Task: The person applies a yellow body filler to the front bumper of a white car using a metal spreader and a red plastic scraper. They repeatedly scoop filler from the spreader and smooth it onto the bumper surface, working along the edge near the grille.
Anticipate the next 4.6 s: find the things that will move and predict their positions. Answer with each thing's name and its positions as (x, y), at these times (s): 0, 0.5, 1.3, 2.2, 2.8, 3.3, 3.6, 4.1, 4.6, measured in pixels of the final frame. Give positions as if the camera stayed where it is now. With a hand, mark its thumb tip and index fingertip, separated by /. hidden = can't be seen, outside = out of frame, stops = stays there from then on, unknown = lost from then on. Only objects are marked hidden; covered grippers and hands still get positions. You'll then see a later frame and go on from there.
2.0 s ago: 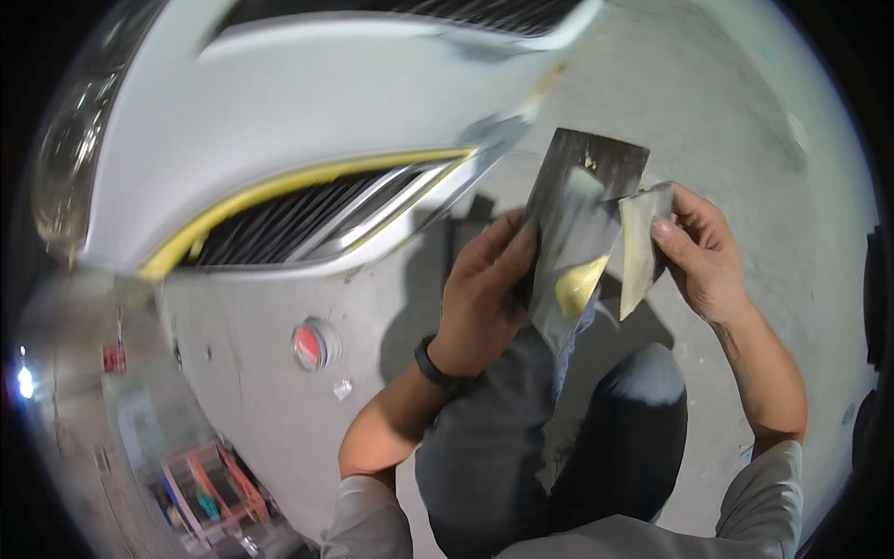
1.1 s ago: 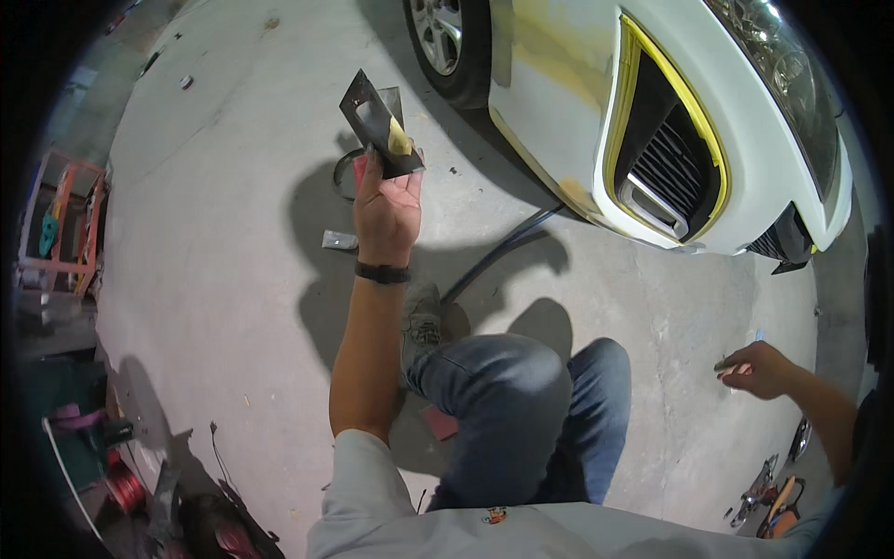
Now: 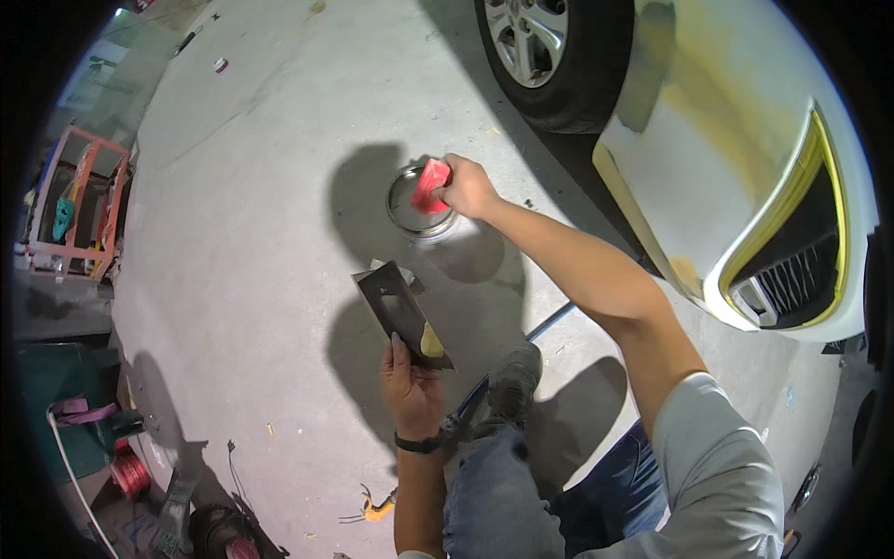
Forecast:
dark metal spreader: (402, 316) (644, 376) (769, 457) (729, 376) (678, 347) (674, 344) (669, 341) (666, 352) (670, 348)
light, filler-stained metal spreader: hidden (651, 302) (792, 431) (744, 349) (686, 323) stops
red plastic scraper: (432, 186) (726, 350) (796, 470) (732, 417) (787, 327) (781, 334) (788, 324) (779, 339) (787, 331)
left hand: (396, 349)/(408, 333) (620, 372)/(633, 361) (782, 443)/(772, 442) (730, 377)/(726, 370) (679, 341)/(677, 344) stops
right hand: (437, 202)/(444, 177) (704, 359)/(697, 335) (789, 470)/(794, 449) (717, 427)/(724, 417) (777, 311)/(777, 305) (770, 314)/(773, 309) (778, 306)/(781, 302) (768, 317)/(772, 312) (776, 310)/(778, 306)

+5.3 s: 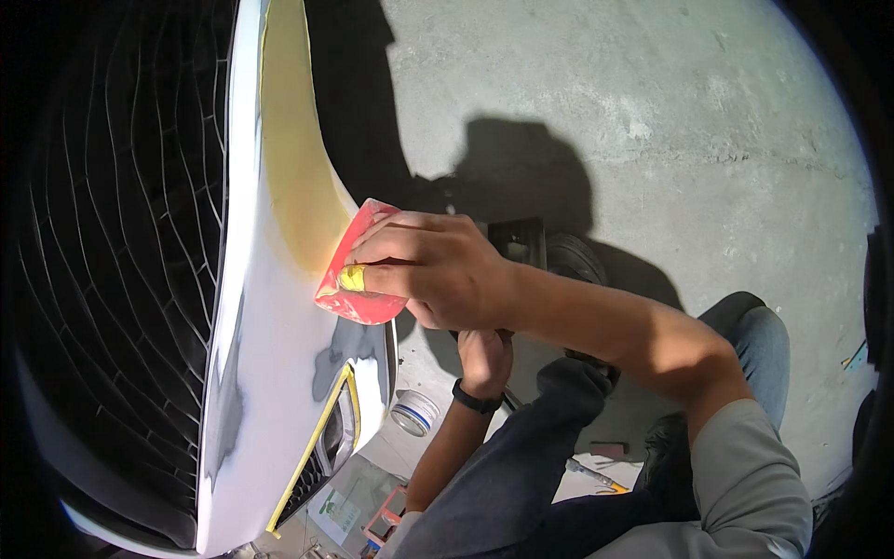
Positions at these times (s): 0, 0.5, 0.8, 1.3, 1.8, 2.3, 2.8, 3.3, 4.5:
dark metal spreader: (518, 247) (510, 234) (504, 236) (516, 237) (524, 292) (516, 262) (519, 269) stops
light, filler-stained metal spreader: (463, 229) (453, 216) (447, 222) (465, 250) (480, 274) (470, 236) (475, 250) stops
red plastic scraper: (362, 264) (568, 241) (565, 308) (308, 183) (302, 101) (339, 296) (385, 35) outside (380, 75)
left hand: (503, 307)/(505, 293) (493, 264)/(504, 256) (482, 254)/(495, 249) (491, 290)/(501, 270) (502, 287)/(515, 281) (472, 317)/(491, 288) (498, 286)/(509, 280) (494, 283)/(505, 274) (499, 287)/(511, 281)
right hand: (374, 284)/(359, 282) (577, 232)/(565, 227) (582, 292)/(560, 288) (324, 196)/(317, 171) (315, 125)/(312, 98) (356, 318)/(335, 308) (382, 39)/(380, 17) outside (384, 98)/(371, 74)

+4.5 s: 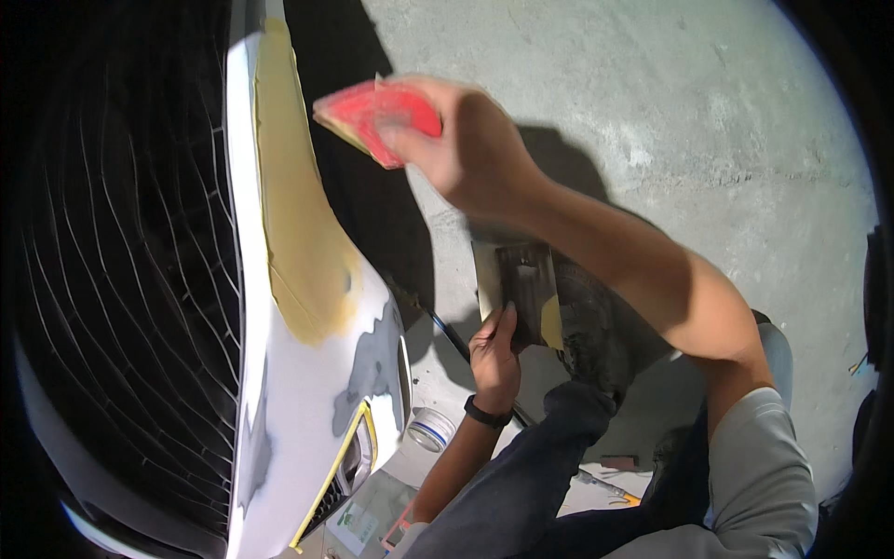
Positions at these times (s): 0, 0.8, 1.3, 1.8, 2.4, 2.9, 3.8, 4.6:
dark metal spreader: (528, 293) (524, 295) (525, 276) (524, 276) (527, 297) (523, 294) (523, 271) (525, 296)
red plastic scraper: (379, 119) (288, 77) (319, 282) (364, 318) (359, 57) outside (357, 287) (349, 33)
left hand: (509, 312)/(521, 306) (503, 308)/(516, 300) (500, 332)/(504, 315) (483, 334)/(490, 311) (505, 311)/(523, 309) (500, 310)/(516, 302) (508, 339)/(510, 324) (504, 311)/(521, 306)
right hand: (385, 143)/(370, 118) (300, 91)/(290, 66) (346, 288)/(313, 283) (378, 342)/(359, 344) (367, 67)/(360, 38) outside (369, 317)/(351, 314) (355, 49)/(345, 19)

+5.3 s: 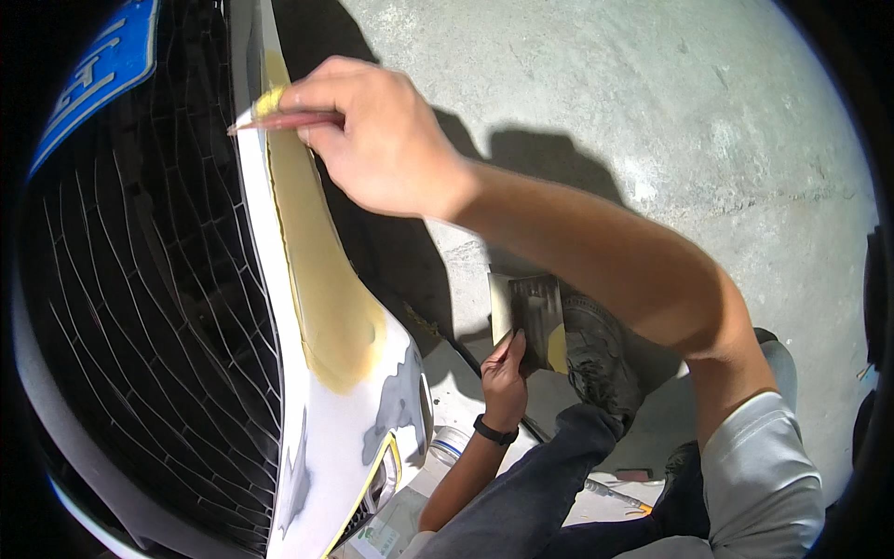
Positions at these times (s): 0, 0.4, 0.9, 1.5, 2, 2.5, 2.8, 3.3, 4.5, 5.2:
dark metal spreader: (536, 321) (536, 293) (539, 309) (537, 330) (536, 323) (542, 354) (536, 304) (537, 308) (541, 327) (537, 302)
light, filler-stained metal spreader: (499, 305) (500, 284) (501, 299) (501, 313) (500, 305) (499, 337) (497, 296) (500, 297) (504, 307) (500, 294)
red plastic scraper: (289, 122) (333, 300) (390, 352) (362, 86) (287, 30) (324, 246) (370, 322) (402, 351) (284, 41) (363, 326)
left hand: (516, 338)/(531, 330) (525, 355)/(528, 343) (521, 367)/(509, 344) (517, 346)/(531, 339) (517, 340)/(530, 332) (517, 343)/(532, 338) (523, 369)/(526, 356) (514, 363)/(506, 345) (522, 342)/(533, 335) (527, 362)/(528, 350)
right hand: (307, 126)/(280, 113) (346, 301)/(319, 306) (403, 383)/(390, 385) (376, 98)/(355, 74) (309, 27)/(265, 24) (349, 241)/(312, 246) (391, 340)/(367, 347) (411, 385)/(404, 384) (301, 45)/(263, 40) (380, 335)/(354, 339)

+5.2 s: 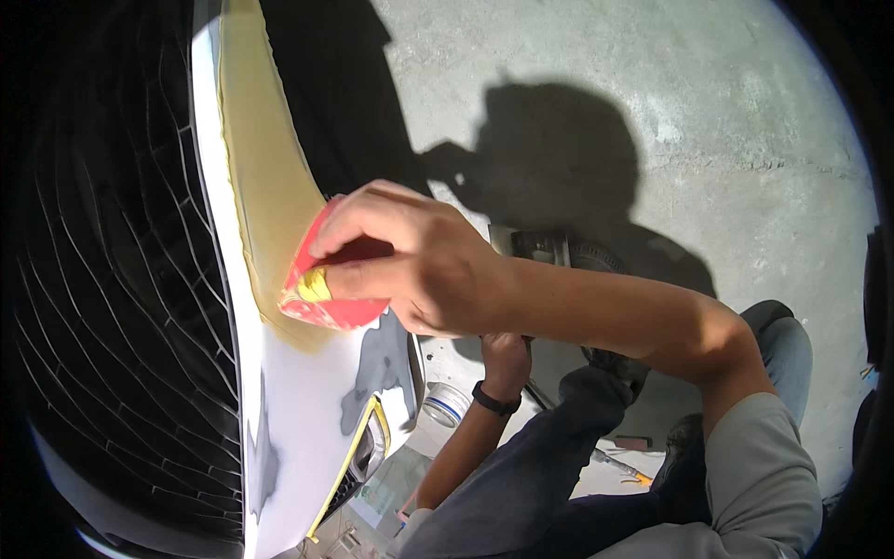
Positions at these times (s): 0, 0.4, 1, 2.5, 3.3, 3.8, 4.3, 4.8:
dark metal spreader: (541, 250) (542, 262) (544, 300) (618, 196) (622, 169) (610, 157) (596, 150) (595, 157)
light, filler-stained metal spreader: (500, 239) (501, 248) (500, 264) (547, 144) (532, 145) (509, 133) (506, 142) (513, 156)
red plastic scraper: (335, 270) (388, 304) (470, 221) (705, 290) (822, 231) (741, 297) (737, 295) (825, 258)
left hand: (528, 315)/(530, 302) (506, 320)/(509, 299) (511, 291)/(518, 273) (567, 247)/(603, 207) (587, 241)/(607, 188) (588, 233)/(603, 193) (565, 235)/(583, 189) (565, 234)/(578, 181)
right hand: (357, 281)/(324, 285) (399, 344)/(380, 341) (496, 239)/(472, 190) (725, 268)/(737, 172) (814, 301)/(818, 244) (734, 325)/(737, 298) (746, 306)/(746, 267) (820, 318)/(828, 276)

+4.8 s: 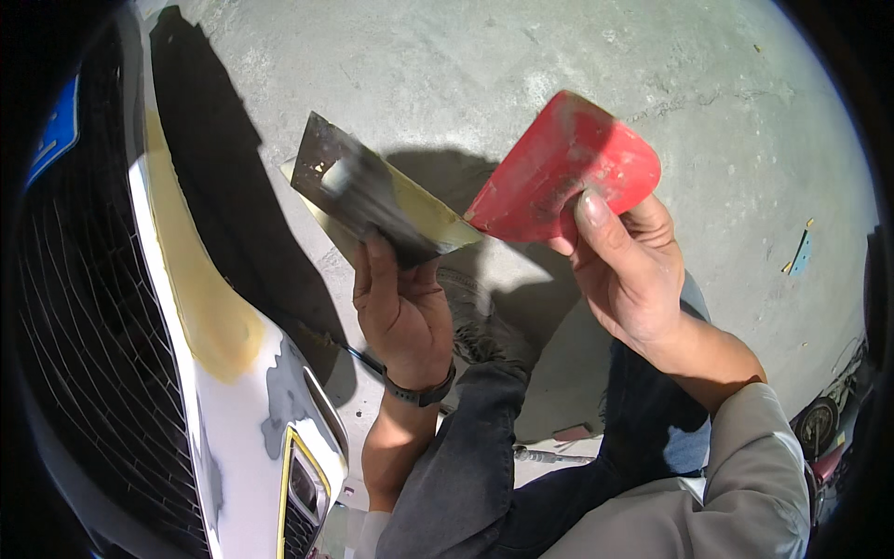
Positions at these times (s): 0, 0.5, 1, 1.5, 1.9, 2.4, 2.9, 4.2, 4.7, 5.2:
dark metal spreader: (374, 196) (342, 227) (390, 315) (387, 325) (390, 334) (386, 328) (389, 329) (412, 355) (355, 256) (350, 234)
light, filler-stained metal spreader: (319, 214) (301, 241) (364, 312) (365, 324) (369, 334) (364, 328) (366, 328) hidden (313, 242) (305, 228)
red plastic scraper: (566, 172) (461, 249) (212, 123) (189, 148) (211, 217) (213, 150) (203, 175) (299, 323) (387, 224) (446, 269)
left hand: (365, 254)/(369, 216) (345, 278)/(353, 248) (383, 343)/(395, 324) (382, 353)/(392, 338) (382, 358)/(393, 341) (382, 353)/(393, 338) (383, 351)/(394, 336) (384, 352)/(394, 333) (345, 294)/(345, 265) (348, 280)/(352, 244)
right hand: (595, 220)/(574, 183) (476, 246)/(459, 222) (214, 127)/(212, 109) (193, 159)/(178, 148) (221, 221)/(204, 213) (213, 165)/(198, 151) (217, 176)/(190, 168) (308, 304)/(284, 311) (404, 238)/(383, 207) (455, 264)/(433, 239)

